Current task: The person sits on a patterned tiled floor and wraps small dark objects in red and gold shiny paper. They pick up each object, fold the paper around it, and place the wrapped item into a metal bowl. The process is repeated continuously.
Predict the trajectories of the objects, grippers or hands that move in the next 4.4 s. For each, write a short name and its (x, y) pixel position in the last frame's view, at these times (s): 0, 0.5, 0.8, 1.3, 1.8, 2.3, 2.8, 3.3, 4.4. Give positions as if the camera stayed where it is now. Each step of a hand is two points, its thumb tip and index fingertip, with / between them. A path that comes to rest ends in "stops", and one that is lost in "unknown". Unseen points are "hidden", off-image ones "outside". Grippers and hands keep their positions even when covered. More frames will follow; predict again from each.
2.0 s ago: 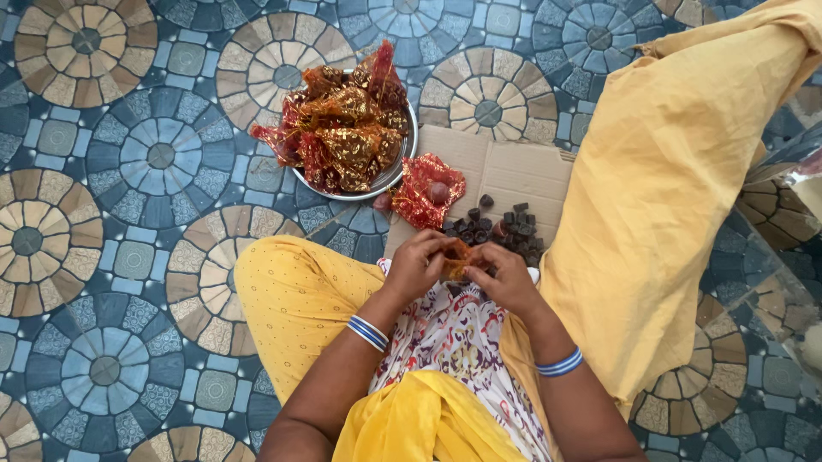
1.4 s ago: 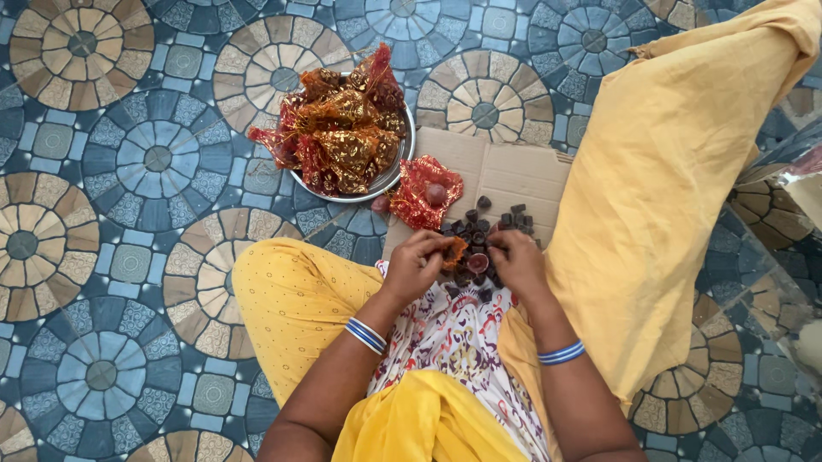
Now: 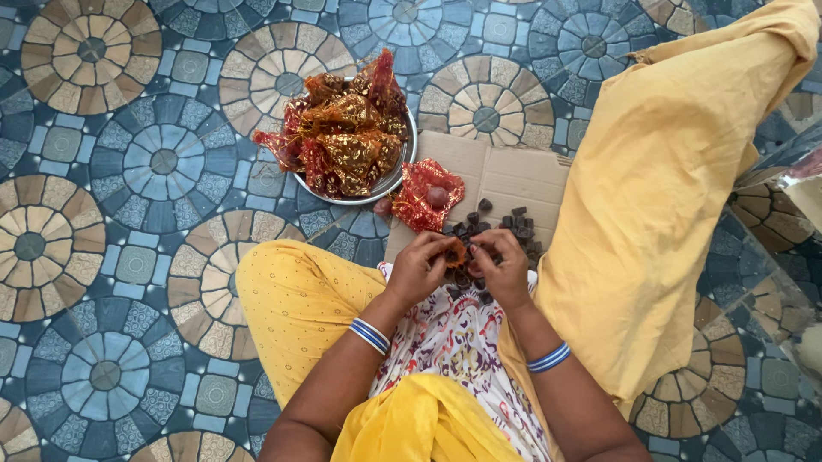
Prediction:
orange and gold mesh pouch: (455, 254) (438, 264) (417, 270) (423, 270) (432, 259) (437, 253) (437, 251) (430, 256) (442, 263)
left hand: (442, 257)/(453, 239) (432, 248)/(443, 226) (408, 247)/(412, 243) (404, 287)/(410, 277) (418, 257)/(420, 247) (415, 239)/(407, 240) (424, 242)/(425, 242) (433, 240)/(441, 242) (455, 270)/(458, 252)
right hand: (475, 247)/(475, 239) (466, 266)/(461, 260) (459, 274)/(457, 265) (422, 307)/(422, 296) (456, 261)/(452, 258) (494, 239)/(487, 234) (498, 236)/(488, 234) (469, 251)/(464, 248) (464, 265)/(461, 262)

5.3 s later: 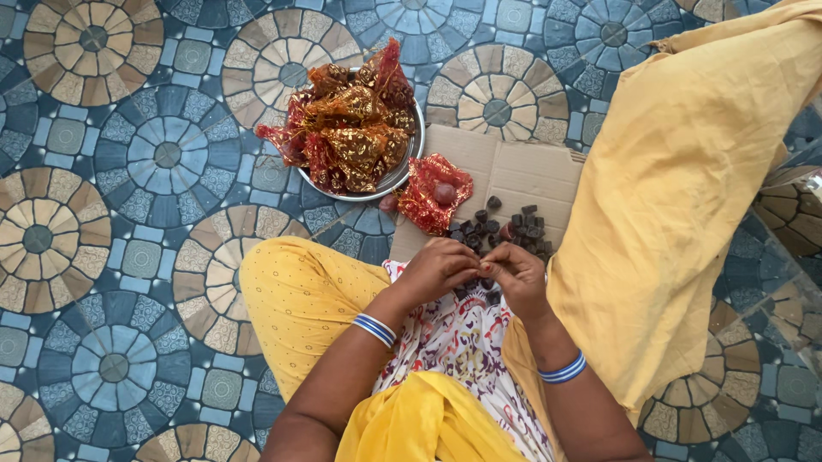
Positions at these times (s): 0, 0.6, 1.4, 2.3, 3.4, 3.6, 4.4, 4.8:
orange and gold mesh pouch: (467, 276) (468, 277) (382, 190) (379, 134) (385, 149) stops
red and gold mesh pouch: hidden hidden hidden hidden (438, 204) (437, 205) (451, 250) (465, 262)
round reddish-brown ball: (443, 194) (443, 194) (443, 194) (443, 194) (456, 183) (456, 184) (464, 184) (464, 184)
left hand: (476, 275)/(476, 269) (476, 277)/(482, 271) (380, 174)/(382, 175) (394, 165)/(388, 161) (425, 184)/(428, 171) (423, 178)/(422, 176) (419, 228)/(413, 214) (467, 275)/(450, 278)
right hand: (485, 265)/(487, 264) (498, 242)/(499, 240) (482, 234)/(480, 229) (467, 228)/(468, 225) (452, 210)/(446, 194) (454, 210)/(447, 194) (480, 256)/(483, 244) (462, 261)/(463, 245)

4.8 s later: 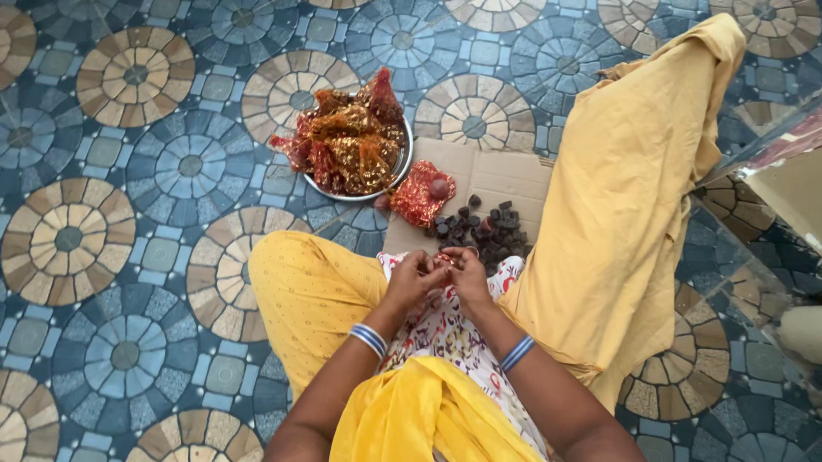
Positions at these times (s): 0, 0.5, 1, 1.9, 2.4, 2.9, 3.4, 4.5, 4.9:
red and gold mesh pouch: (444, 262) (441, 262) (458, 243) (463, 241) (471, 236) (469, 235) (463, 231) (470, 246) (464, 236)
left hand: (446, 269)/(431, 273) (429, 269)/(439, 258) (444, 253)/(460, 232) (456, 246)/(464, 218) (455, 243)/(461, 216) (453, 242)/(460, 212) (452, 242)/(458, 213) (452, 245)/(464, 220) (449, 241)/(459, 214)
right hand: (443, 263)/(443, 250) (458, 244)/(461, 240) (489, 257)/(484, 246) (465, 248)/(466, 236) (464, 246)/(476, 226) (484, 237)/(485, 230) (485, 235)/(489, 227) (482, 232)/(480, 231) (486, 248)/(482, 236)

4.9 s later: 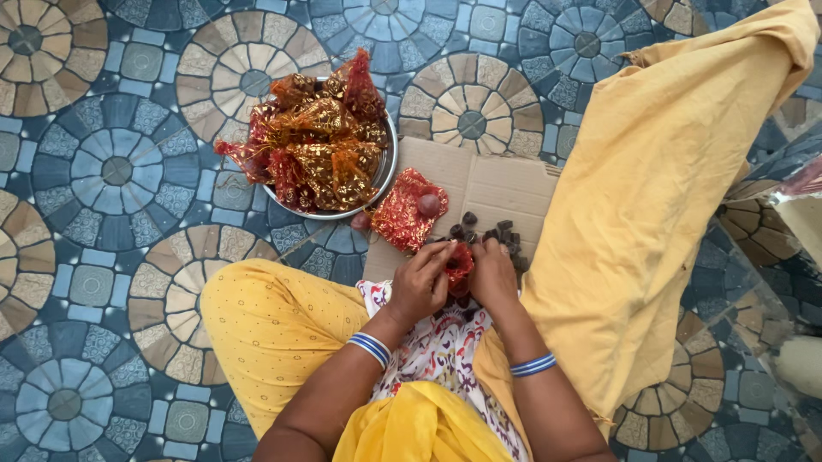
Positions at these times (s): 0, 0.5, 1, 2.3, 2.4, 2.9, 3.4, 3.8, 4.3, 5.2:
red and gold mesh pouch: (459, 267) (457, 268) (456, 263) (447, 266) (446, 266) (451, 262) (452, 264) (441, 263) stops
left hand: (440, 270)/(454, 241) (441, 269)/(455, 240) (439, 268)/(451, 238) (438, 274)/(446, 237) (438, 273)/(447, 236) (439, 275)/(449, 235) (438, 275)/(446, 233) (429, 275)/(439, 236) (427, 267)/(436, 228) (428, 270)/(441, 233)
right hand: (478, 261)/(474, 247) (473, 262)/(476, 258) (468, 261)/(472, 247) (451, 258)/(450, 247) (449, 258)/(448, 250) (450, 266)/(452, 250) (470, 269)/(458, 249) (467, 253)/(468, 237) (469, 236)/(476, 231) (454, 247)/(452, 226)

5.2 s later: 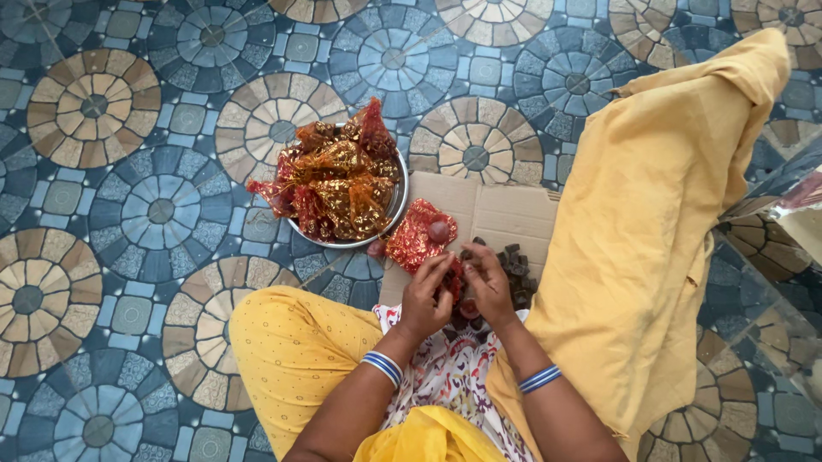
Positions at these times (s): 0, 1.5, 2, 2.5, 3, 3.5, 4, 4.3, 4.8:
red and gold mesh pouch: (452, 278) (457, 282) (450, 289) (441, 287) (439, 281) (444, 283) (448, 291) (464, 308) (455, 282)
left hand: (443, 289)/(452, 253) (440, 300)/(454, 262) (448, 301)/(434, 264) (423, 289)/(424, 276) (408, 280)/(409, 270) (410, 293)/(406, 290) (468, 322)/(469, 315) (462, 302)/(463, 300) (448, 300)/(454, 280)
right hand: (467, 268)/(464, 248) (462, 279)/(470, 266) (462, 279)/(458, 270) (471, 280)/(467, 267) (480, 270)/(478, 257) (522, 250)/(524, 248) (481, 302)/(488, 297) (457, 321)/(443, 302) (466, 286)/(460, 277)

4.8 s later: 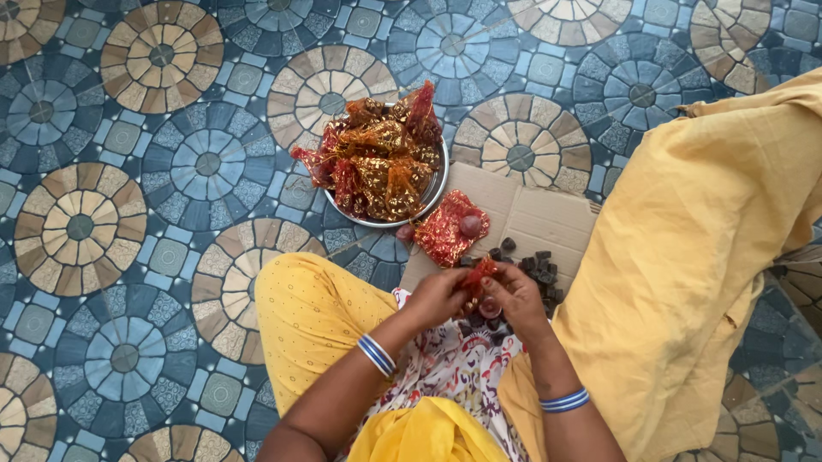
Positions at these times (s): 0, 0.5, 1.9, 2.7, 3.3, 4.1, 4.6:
red and gold mesh pouch: (478, 276) (405, 166) (424, 158) stops
red and gold mesh pouch: hidden hidden (447, 233) (448, 231) (457, 236) (450, 278) (448, 292)
left hand: (468, 292)/(478, 274) (417, 165)/(409, 171) (444, 209)/(454, 196) (444, 211)/(447, 209) (441, 228)/(454, 216) (459, 321)/(449, 309) (442, 305)/(437, 302)
right hand: (489, 281)/(484, 271) (493, 258)/(485, 251) (455, 243)/(459, 227) (462, 238)/(463, 228) (456, 256)/(469, 220) (472, 293)/(471, 295) (481, 301)/(485, 289)

